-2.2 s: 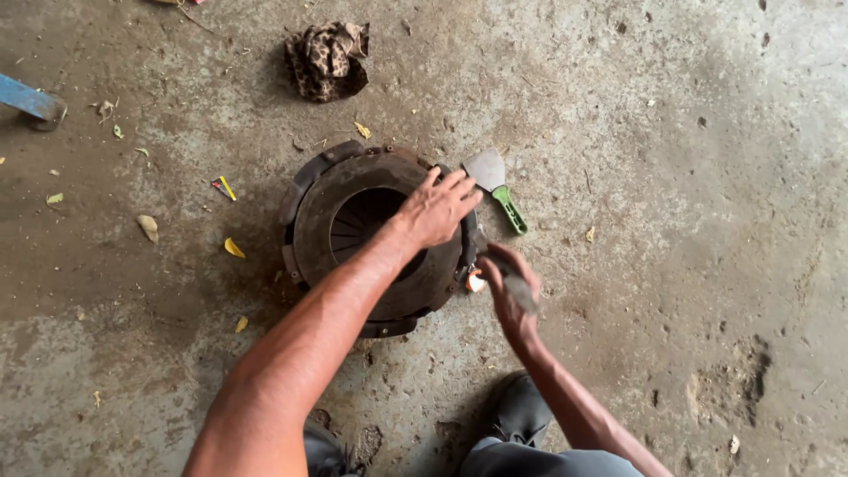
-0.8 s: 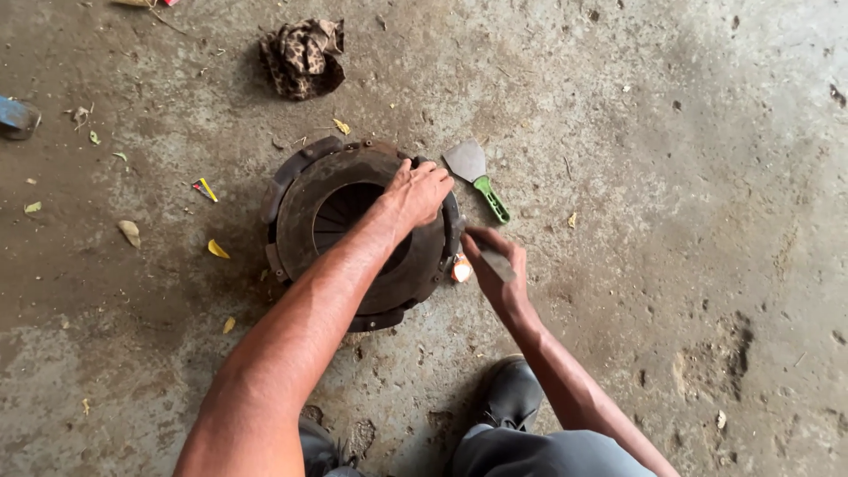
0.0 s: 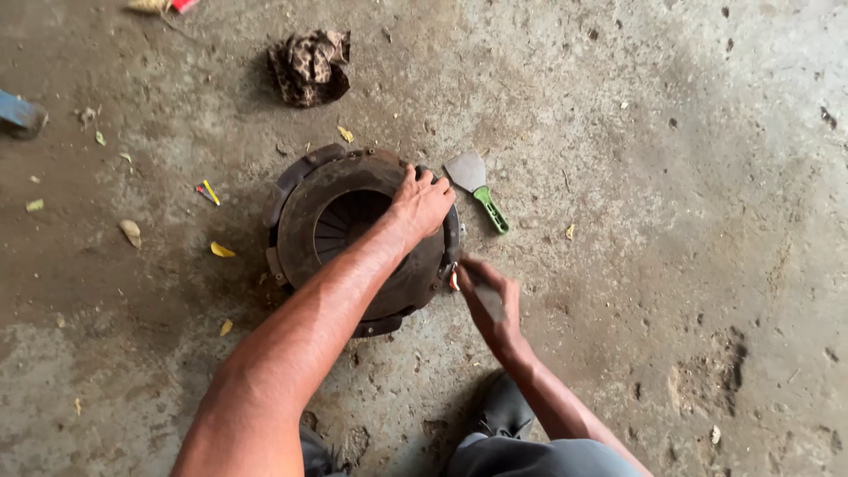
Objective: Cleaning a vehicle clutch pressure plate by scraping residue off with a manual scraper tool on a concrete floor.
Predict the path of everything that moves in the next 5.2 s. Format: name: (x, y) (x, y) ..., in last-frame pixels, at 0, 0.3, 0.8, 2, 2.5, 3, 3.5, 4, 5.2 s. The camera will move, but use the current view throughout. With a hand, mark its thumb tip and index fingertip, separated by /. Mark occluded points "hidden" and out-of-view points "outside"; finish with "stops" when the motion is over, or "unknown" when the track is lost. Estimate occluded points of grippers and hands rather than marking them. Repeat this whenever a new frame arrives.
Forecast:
round clutch pressure plate: (363, 240) (364, 239) (363, 234) (362, 223) stops
flat metal blade: (484, 294) (486, 296) (519, 256) (491, 272) (481, 232) (481, 214) (490, 232) (480, 218) (479, 216)
left hand: (433, 215)/(446, 195) (433, 218)/(445, 196) (446, 246)/(459, 241) (418, 192)/(440, 181) (417, 182)/(426, 165) (424, 191)/(430, 164) (420, 182)/(430, 160) (420, 193)/(429, 162) (419, 186)/(429, 162)
right hand: (461, 269)/(463, 256) (462, 274)/(466, 264) (500, 240)/(501, 229) (462, 247)/(468, 230) (459, 216)/(458, 209) (458, 200)/(459, 193) (465, 215)/(460, 210) (457, 203)/(458, 196) (457, 201)/(453, 193)

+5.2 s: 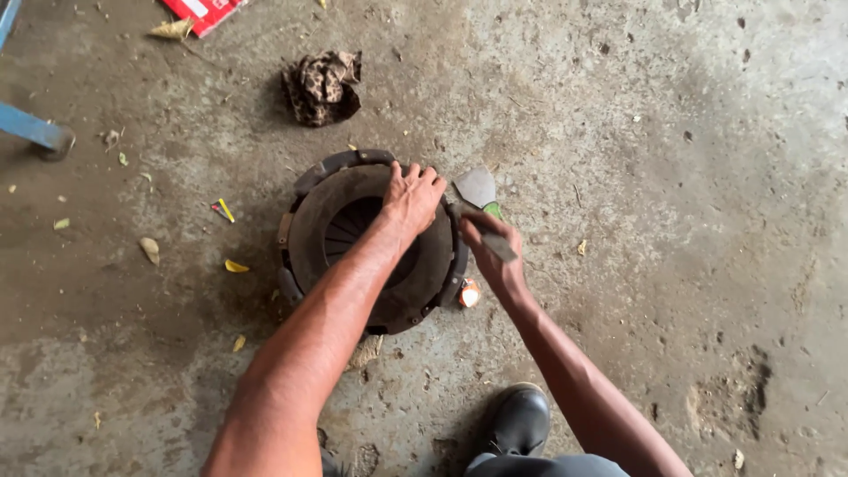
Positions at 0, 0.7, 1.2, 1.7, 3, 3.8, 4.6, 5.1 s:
flat metal blade: (488, 237) (490, 273) (498, 267) (496, 289) (488, 277) (492, 235) (503, 202) (500, 253)
left hand: (428, 204)/(438, 181) (426, 210)/(436, 182) (439, 220)/(454, 197) (438, 206)/(453, 194) (442, 200)/(450, 190) (428, 180)/(436, 169) (420, 188)/(420, 161) (396, 197)/(403, 169)
right hand: (466, 222)/(462, 214) (467, 250)/(464, 245) (474, 241)/(476, 229) (474, 268)/(472, 261) (466, 256)/(464, 247) (466, 233)/(464, 229) (477, 212)/(473, 213) (468, 221)/(466, 213)

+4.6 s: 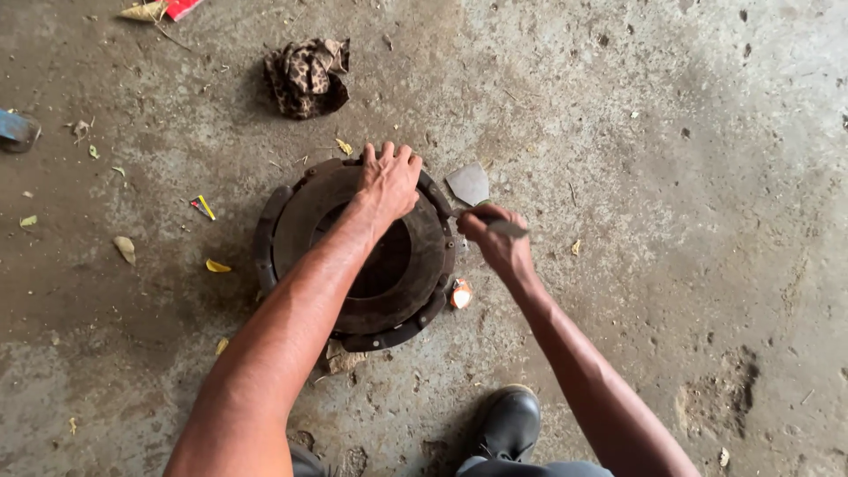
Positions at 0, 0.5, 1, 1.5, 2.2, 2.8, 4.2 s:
round clutch pressure plate: (355, 254) (359, 256) (360, 254) (371, 256) (372, 264) (356, 273) (371, 254)
flat metal blade: (496, 223) (493, 254) (462, 300) (524, 283) (502, 271) stops
green-handled scraper: (473, 193) (473, 193) (473, 193) (473, 193) (495, 210) (402, 236) (384, 319)
left hand: (411, 189)/(411, 160) (386, 198)/(394, 170) (364, 239)/(368, 217) (347, 253)/(353, 235) (331, 276)/(337, 265) (360, 197)/(361, 217) (346, 288)/(363, 289)
right hand: (470, 215)/(465, 216) (460, 225)/(458, 216) (443, 262)/(443, 243) (539, 261)/(533, 235) (518, 212)/(520, 206) (457, 213)/(445, 223) (393, 324)/(397, 324)

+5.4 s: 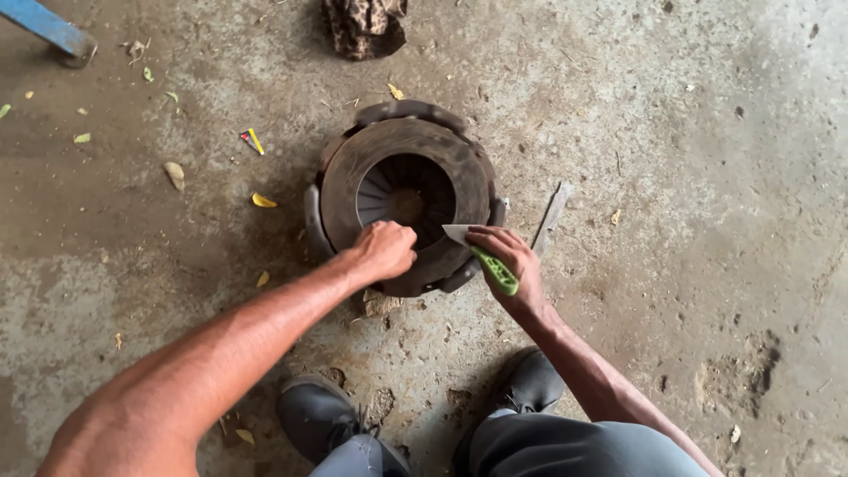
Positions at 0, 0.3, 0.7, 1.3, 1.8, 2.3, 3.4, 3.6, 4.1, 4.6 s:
green-handled scraper: (482, 256) (485, 241) (477, 204) (479, 167) (485, 170) (482, 185) (494, 199) (491, 209) (470, 246) (481, 236)
left hand: (410, 254)/(398, 254) (424, 249)/(427, 249) (427, 204)/(430, 198) (455, 180)/(448, 187) (465, 181)/(458, 188) (469, 189)/(454, 198) (460, 205)/(464, 213) (455, 213)/(456, 219) (392, 206)/(395, 204) (403, 214)/(404, 214)
right hand: (476, 250)/(469, 235) (473, 231)/(469, 217) (468, 196)/(468, 191) (471, 187)/(472, 182) (479, 184)/(482, 188) (479, 190)/(484, 198) (475, 216)/(472, 211) (474, 225)/(467, 220) (459, 257)/(454, 252) (469, 248)/(462, 246)

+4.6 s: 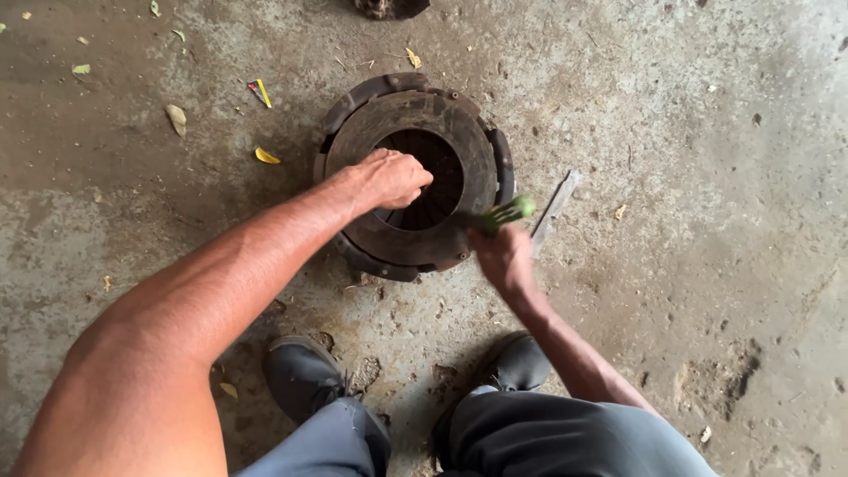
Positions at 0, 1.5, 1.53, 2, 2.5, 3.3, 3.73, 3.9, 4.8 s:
round clutch pressure plate: (415, 178) (415, 178) (414, 178) (414, 178) (414, 174) (422, 131) (429, 114) stops
green-handled scraper: (490, 219) (495, 214) (488, 218) (517, 202) (472, 229) (509, 177) (522, 155) (515, 157) (521, 141)
left hand: (413, 188)/(414, 188) (411, 228)/(422, 226) (410, 228)/(421, 226) (409, 227)/(420, 225) (414, 250)/(405, 226) (403, 238)/(423, 176) (445, 181)/(434, 159) (416, 156)/(415, 163) (432, 166)/(435, 166)
right hand: (476, 230)/(469, 227) (479, 229)/(475, 224) (478, 228)/(475, 225) (491, 215)/(486, 212) (453, 246)/(457, 250) (481, 188)/(486, 195) (495, 167)/(499, 168) (496, 167)/(498, 169) (502, 155)/(502, 152)

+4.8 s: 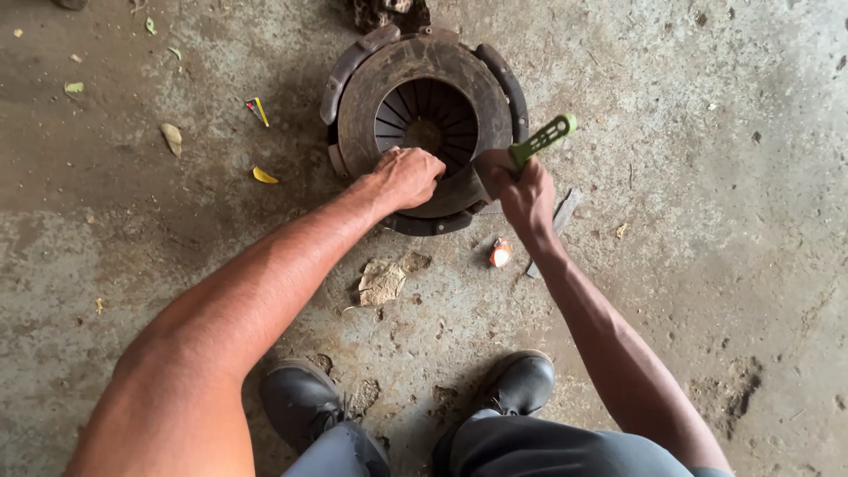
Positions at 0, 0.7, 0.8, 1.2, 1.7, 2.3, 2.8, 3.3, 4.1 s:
green-handled scraper: (521, 152) (509, 148) (519, 131) (506, 151) (499, 158) (509, 153) (513, 149) (502, 152) (503, 154)
left hand: (429, 178)/(432, 177) (427, 176)/(432, 179) (427, 175)/(431, 179) (425, 173)/(432, 175) (423, 171)/(430, 177) (422, 173)/(427, 174) (422, 177)/(427, 176) (412, 169)/(420, 170) (418, 171)/(414, 169)
right hand: (502, 167)/(501, 164) (496, 163)/(491, 160) (501, 149)/(504, 145) (491, 165)/(492, 170) (486, 174)/(480, 175) (493, 167)/(487, 162) (496, 167)/(494, 154) (488, 171)/(486, 158) (490, 169)/(486, 162)

